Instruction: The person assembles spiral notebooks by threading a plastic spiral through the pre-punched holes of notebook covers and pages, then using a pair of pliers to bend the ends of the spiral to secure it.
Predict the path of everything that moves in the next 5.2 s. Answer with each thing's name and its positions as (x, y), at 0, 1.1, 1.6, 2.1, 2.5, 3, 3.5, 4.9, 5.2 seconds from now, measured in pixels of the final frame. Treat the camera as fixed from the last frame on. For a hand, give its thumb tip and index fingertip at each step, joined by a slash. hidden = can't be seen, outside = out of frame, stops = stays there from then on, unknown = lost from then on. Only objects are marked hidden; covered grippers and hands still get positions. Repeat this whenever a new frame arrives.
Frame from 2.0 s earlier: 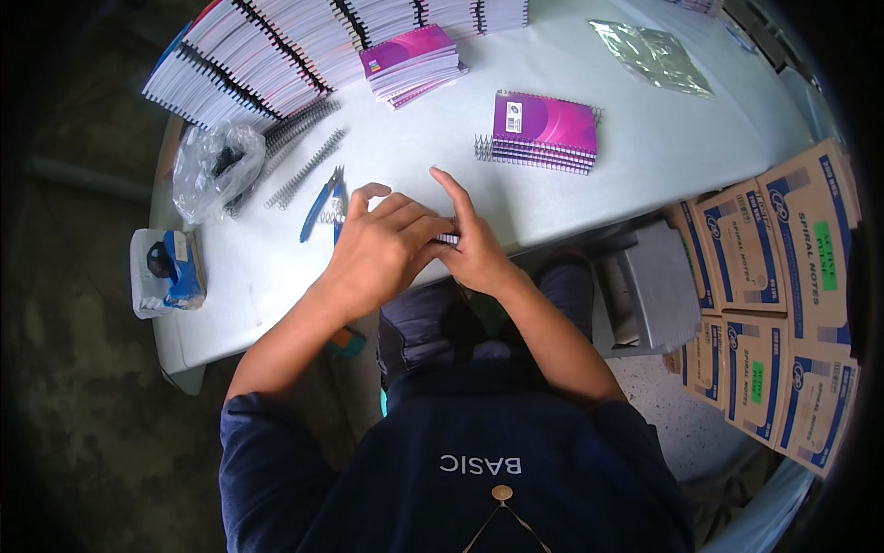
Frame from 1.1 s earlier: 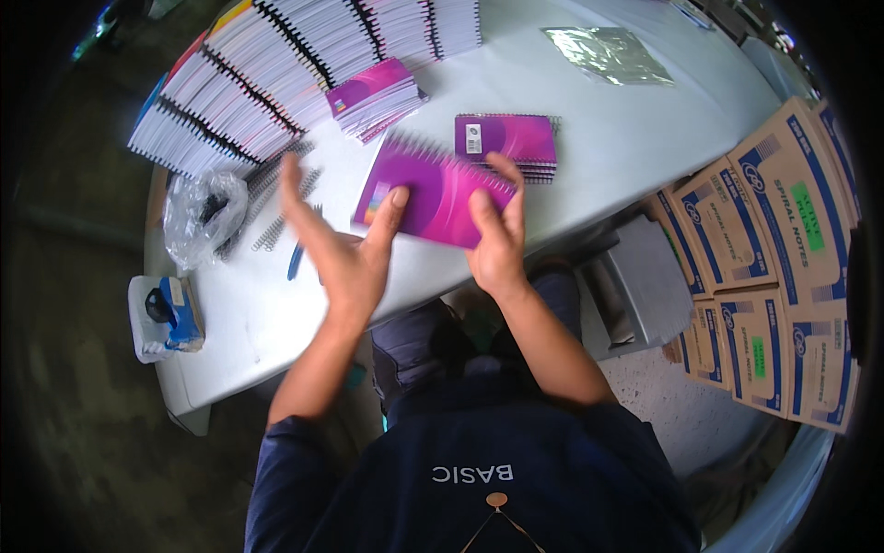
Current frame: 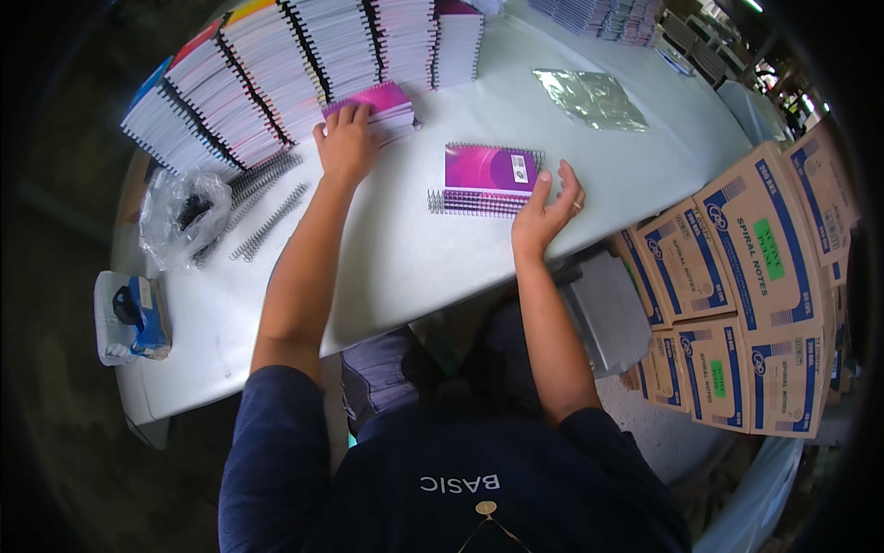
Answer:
purple spiral notebook: (373, 102) (423, 232) (425, 239) (418, 255) (416, 271) (375, 316) (388, 291) (397, 292) (392, 300)
black spiral coil: hidden (359, 225) (344, 223) (359, 243) (353, 260) (322, 303) (315, 288) (331, 270) (340, 273)
left hand: (370, 116)/(362, 104) (352, 221)/(346, 230) (364, 224)/(361, 208) (369, 254)/(363, 231) (352, 274)/(355, 248) (374, 320)/(308, 260) (326, 283)/(321, 272) (403, 358)/(374, 291) (409, 400)/(402, 337)
right hand: (542, 174)/(563, 167) (443, 236)/(431, 216) (441, 239)/(429, 216) (426, 266)/(415, 246) (416, 279)/(401, 257) (399, 314)/(377, 292) (408, 291)/(396, 274) (412, 298)/(400, 279) (409, 300)/(399, 282)

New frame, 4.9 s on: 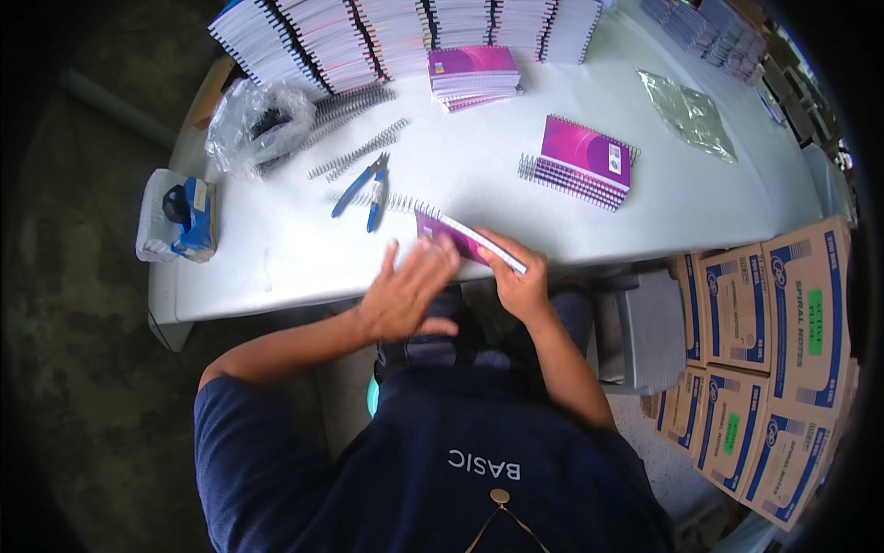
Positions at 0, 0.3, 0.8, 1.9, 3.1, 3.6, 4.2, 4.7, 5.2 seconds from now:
purple spiral notebook: (468, 241) (461, 248) (448, 270) (431, 228) (480, 238) (607, 122) (586, 155) stops
black spiral coil: (401, 205) (411, 209) (373, 219) (417, 205) (480, 224) (606, 119) (593, 134) stops
left hand: (453, 312)/(442, 236) (445, 357)/(457, 290) (474, 283)/(416, 191) (485, 275)/(486, 232) (496, 230)/(495, 219) (571, 128)/(569, 103) (568, 169)/(556, 151) (564, 158)/(552, 140) (555, 153)/(539, 127)
right hand: (478, 253)/(471, 230) (474, 254)/(470, 232) (459, 271)/(443, 249) (455, 252)/(452, 232) (479, 236)/(484, 210) (638, 145)/(640, 127) (622, 182)/(626, 175) unknown

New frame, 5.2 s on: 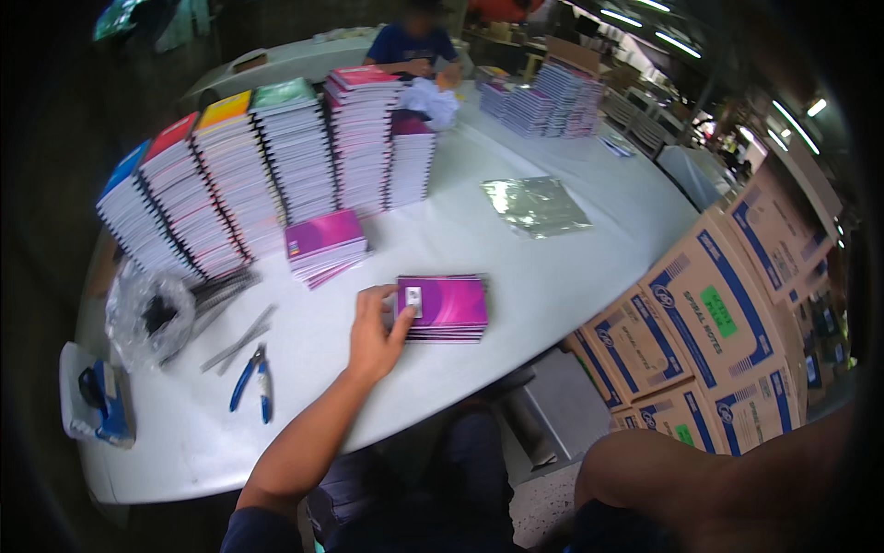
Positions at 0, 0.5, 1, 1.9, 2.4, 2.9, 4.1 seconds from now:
purple spiral notebook: hidden hidden hidden (356, 271) (362, 395) (389, 423) (350, 387)
purple spiral notebook: (323, 231) (323, 231) (323, 231) (349, 261) (324, 358) (309, 357) (309, 357)
black spiral coil: (242, 343) (242, 343) (242, 343) (242, 343) (242, 343) (242, 343) (221, 346)
left hand: (405, 309)/(387, 288) (415, 300)/(390, 273) (432, 340)/(398, 277) (324, 294)/(328, 276) (302, 390)/(302, 379) (366, 429)/(362, 408) (222, 331)/(215, 323)

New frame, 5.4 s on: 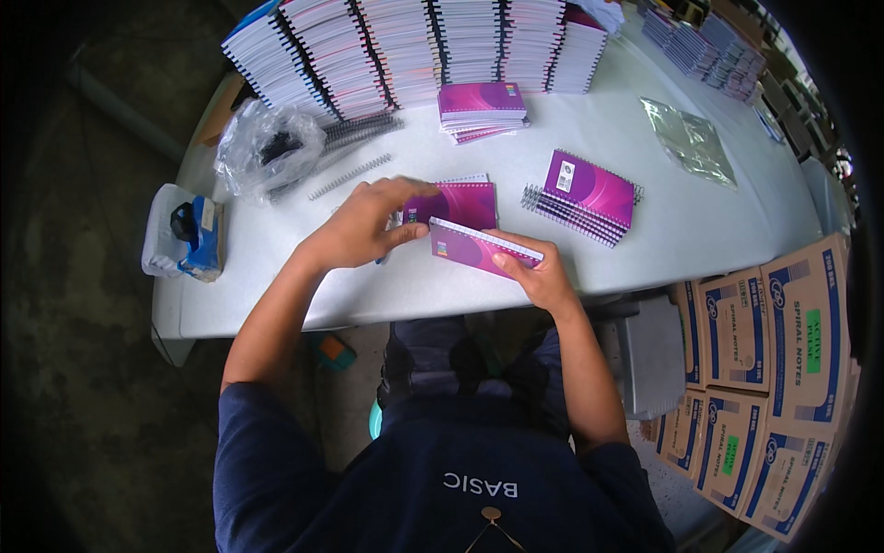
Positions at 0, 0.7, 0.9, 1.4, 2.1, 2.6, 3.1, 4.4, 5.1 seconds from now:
purple spiral notebook: (483, 249) (458, 286) (446, 286) (444, 314) (455, 308) (442, 271) (472, 272) (596, 182) (594, 181)
black spiral coil: (392, 223) (360, 230) (351, 246) (395, 286) (393, 251) (415, 249) (437, 264) (609, 165) (605, 162)
left hand: (424, 234)/(430, 211) (434, 317)/(398, 247) (436, 341)/(402, 262) (440, 318)/(393, 238) (466, 361)/(451, 274) (484, 326)/(485, 277) (479, 281)/(488, 243) (479, 145)/(472, 102) (455, 234)/(434, 183)
right hand: (495, 256)/(485, 237) (466, 291)/(459, 270) (458, 300)/(451, 279) (461, 307)/(449, 293) (457, 299)/(448, 274) (456, 291)/(451, 269) (464, 277)/(459, 259) (620, 202)/(632, 203) (644, 229)/(661, 224)

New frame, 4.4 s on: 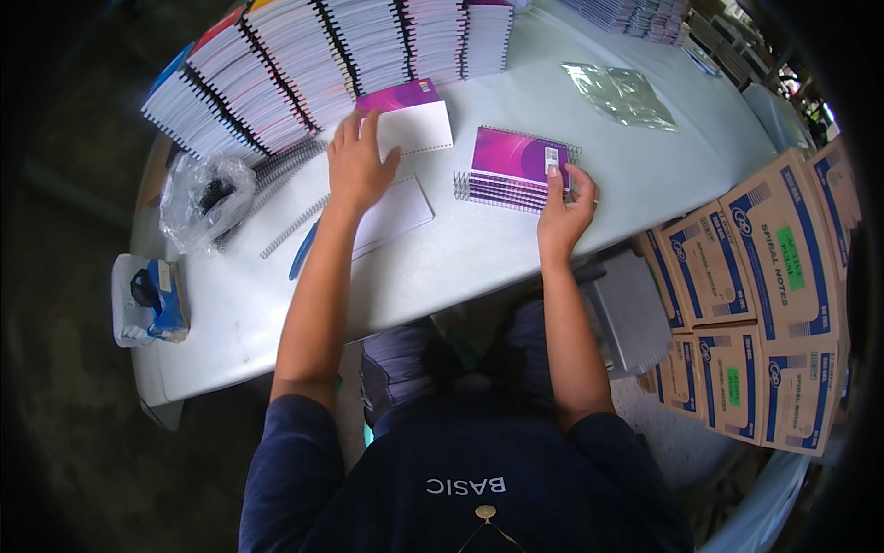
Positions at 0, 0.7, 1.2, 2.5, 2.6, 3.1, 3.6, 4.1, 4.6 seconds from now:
purple spiral notebook: (391, 216) (385, 199) (415, 276) (420, 229) (421, 230) (422, 230) (421, 234) (417, 255) (399, 298)
black spiral coil: (294, 227) (294, 227) (294, 227) (345, 239) (343, 234) (329, 251) (328, 227) (306, 237) (311, 273)
left hand: (400, 148)/(384, 108) (395, 241)/(364, 197) (378, 277)/(364, 218) (343, 230)/(348, 257) (338, 223)/(345, 255) (338, 215)/(335, 250) (355, 226)/(350, 209) (377, 253)/(366, 202) (407, 357)/(360, 286)
right hand: (553, 170)/(566, 168) (582, 191)/(600, 181) (449, 289)/(441, 282) (434, 230)/(424, 213) (435, 230)/(424, 214) (436, 231)/(426, 213) (433, 230)/(422, 210) (427, 261)/(414, 240) (408, 301)/(398, 285)

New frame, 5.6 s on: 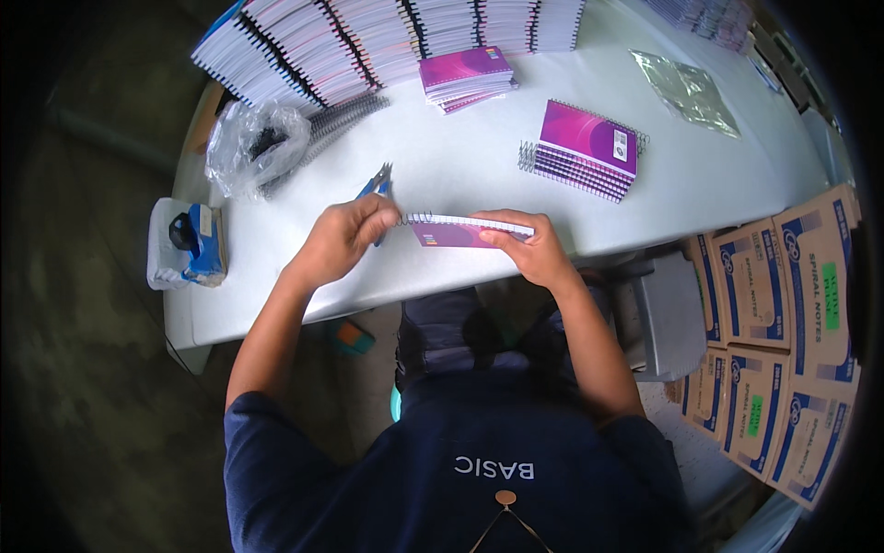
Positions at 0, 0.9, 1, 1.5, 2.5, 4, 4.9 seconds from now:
purple spiral notebook: (470, 231) (468, 232) (468, 232) (451, 260) (437, 255) (469, 234) (588, 125)
black spiral coil: (387, 220) (395, 209) (396, 209) (387, 231) (414, 242) (431, 227) (585, 144)
left hand: (395, 223)/(387, 221) (420, 225)/(417, 178) (423, 224)/(419, 164) (453, 346)/(436, 270) (489, 346)/(485, 288) (477, 246)/(483, 227) (552, 117)/(539, 118)
right hand: (482, 235)/(470, 219) (477, 240)/(466, 218) (475, 241)/(465, 219) (470, 274)/(449, 254) (457, 270)/(447, 237) (461, 244)/(453, 232) (621, 158)/(626, 139)

